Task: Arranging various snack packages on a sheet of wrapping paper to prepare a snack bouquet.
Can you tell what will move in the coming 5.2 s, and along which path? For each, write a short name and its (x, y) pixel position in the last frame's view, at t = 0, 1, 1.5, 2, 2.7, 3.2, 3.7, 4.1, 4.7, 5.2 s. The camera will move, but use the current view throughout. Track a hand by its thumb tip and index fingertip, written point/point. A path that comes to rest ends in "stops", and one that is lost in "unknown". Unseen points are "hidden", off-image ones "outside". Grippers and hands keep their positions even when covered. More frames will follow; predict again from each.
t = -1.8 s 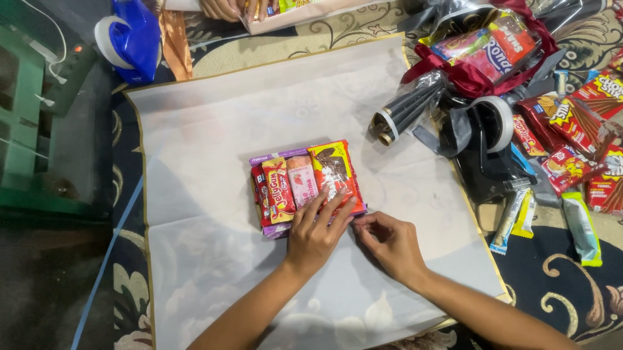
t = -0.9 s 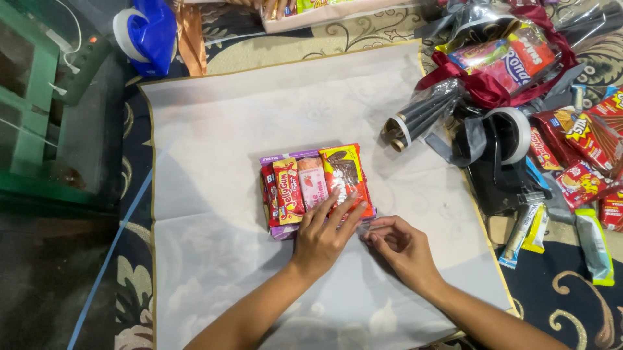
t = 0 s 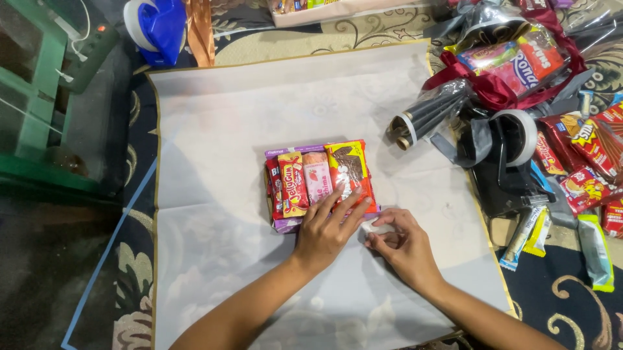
right hand: (372, 236)/(375, 227) (370, 244)/(361, 225) (375, 239)/(365, 227) (377, 234)/(368, 224) (376, 235)/(368, 227) (432, 207)/(440, 189) (476, 215)/(453, 195) (576, 274)/(605, 248) (422, 238)/(414, 206) (356, 236)/(369, 182)

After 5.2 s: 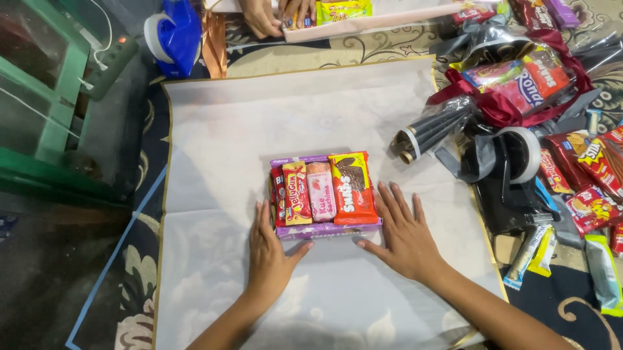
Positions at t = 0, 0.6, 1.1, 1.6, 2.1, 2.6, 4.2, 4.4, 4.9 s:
white wrapping paper with gold border: (317, 204) (319, 204) (317, 183) (316, 181) (314, 180) (317, 183) (315, 182) (316, 182) (315, 171)
purple box topped with snack packs: (324, 194) (325, 195) (325, 174) (323, 172) (323, 172) (323, 172) (323, 172) (323, 172) (323, 162)
black snack bouquet with red ribbon: (503, 94) (503, 94) (503, 94) (503, 94) (503, 94) (502, 97) (575, 154) (561, 153) (561, 153)
left hand: (313, 246)/(266, 206) (304, 258)/(266, 200) (291, 221)/(270, 185) (283, 216)/(264, 185) (281, 213)/(263, 186) (279, 215)/(264, 183) (277, 213)/(263, 181) (280, 215)/(262, 181) (276, 198)/(263, 170)
right hand: (359, 245)/(373, 191) (359, 242)/(374, 191) (381, 205)/(374, 171) (385, 180)/(390, 173) (403, 126)/(416, 106) (507, 86)/(513, 122) (601, 121)/(604, 121) (558, 85)/(579, 61) (374, 206)/(384, 173)

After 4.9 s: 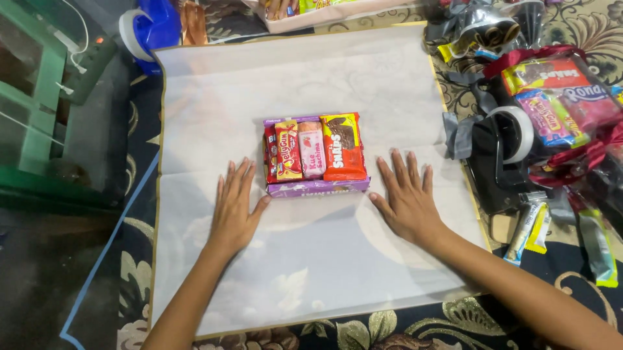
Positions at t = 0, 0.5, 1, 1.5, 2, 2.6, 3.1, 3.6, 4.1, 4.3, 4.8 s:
left hand: (270, 193)/(254, 166) (240, 232)/(211, 202) (350, 315)/(336, 272) (334, 297)/(311, 293) (325, 292)/(340, 288) (341, 292)/(332, 284) (323, 279)/(311, 273) (316, 272)/(309, 263) (328, 289)/(313, 274) (322, 278)/(318, 274) (318, 271)/(307, 268)
right hand: (370, 195)/(377, 160) (415, 194)/(432, 165) (342, 309)/(344, 270) (354, 298)/(363, 293) (356, 295)/(356, 285) (354, 291)/(367, 284) (362, 278)/(369, 270) (361, 273)/(369, 259) (358, 285)/(360, 266) (366, 272)/(369, 268) (370, 264)/(372, 262)

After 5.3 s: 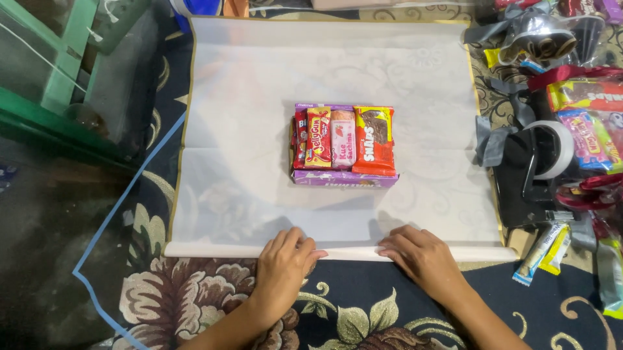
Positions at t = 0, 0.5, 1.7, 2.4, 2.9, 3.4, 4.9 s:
white wrapping paper with gold border: (333, 148) (331, 148) (331, 162) (331, 162) (332, 163) (331, 162) (331, 171)
purple box topped with snack packs: (345, 144) (345, 144) (343, 158) (342, 159) (342, 159) (342, 159) (342, 168)
left hand: (325, 254)/(309, 249) (318, 248)/(308, 238) (323, 249)/(315, 243) (318, 249)/(323, 241) (323, 253)/(327, 243) (327, 254)/(326, 244) (325, 248)/(319, 234)
right hand: (382, 253)/(381, 247) (382, 253)/(379, 244) (382, 253)/(380, 244) (461, 188)/(474, 167) (380, 259)/(373, 248) (381, 259)/(373, 247) (384, 251)/(382, 241)

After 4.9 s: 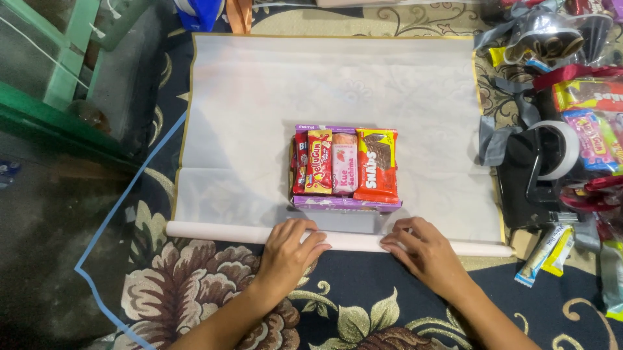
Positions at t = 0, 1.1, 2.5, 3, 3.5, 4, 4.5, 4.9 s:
left hand: (327, 248)/(321, 234) (323, 240)/(314, 232) (319, 239)/(314, 225) (317, 237)/(313, 222) (314, 234)/(314, 230) (315, 238)/(319, 228) (254, 206)/(224, 189) (253, 201)/(236, 183)
right hand: (387, 251)/(385, 242) (390, 247)/(401, 233) (392, 245)/(396, 223) (399, 240)/(403, 229) (400, 242)/(401, 228) (393, 244)/(397, 224) (396, 241)/(396, 231) (395, 240)/(395, 232)

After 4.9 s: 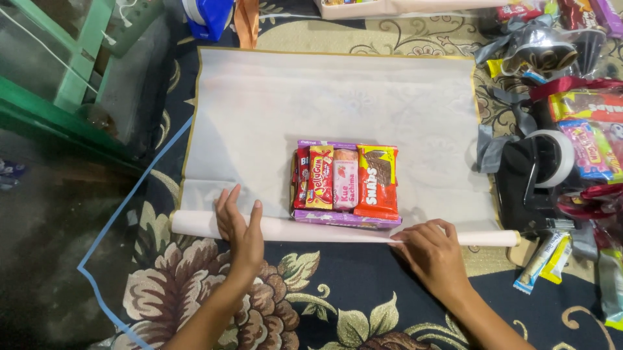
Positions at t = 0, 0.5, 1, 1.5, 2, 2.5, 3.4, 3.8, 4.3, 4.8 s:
left hand: (257, 204)/(240, 187) (344, 247)/(343, 231) (345, 227)/(338, 228) (342, 235)/(340, 220) (328, 228)/(333, 224) (328, 228)/(333, 223) (325, 221)/(337, 217) (319, 217)/(347, 206) (318, 223)/(352, 214) (343, 220)/(348, 215)
right hand: (395, 246)/(395, 238) (401, 241)/(397, 234) (368, 247)/(376, 230) (359, 234)/(367, 223) (360, 237)/(369, 223) (357, 235)/(366, 221) (361, 226)/(372, 222) (363, 224)/(374, 219) (365, 223)/(376, 219) (380, 226)/(388, 222)

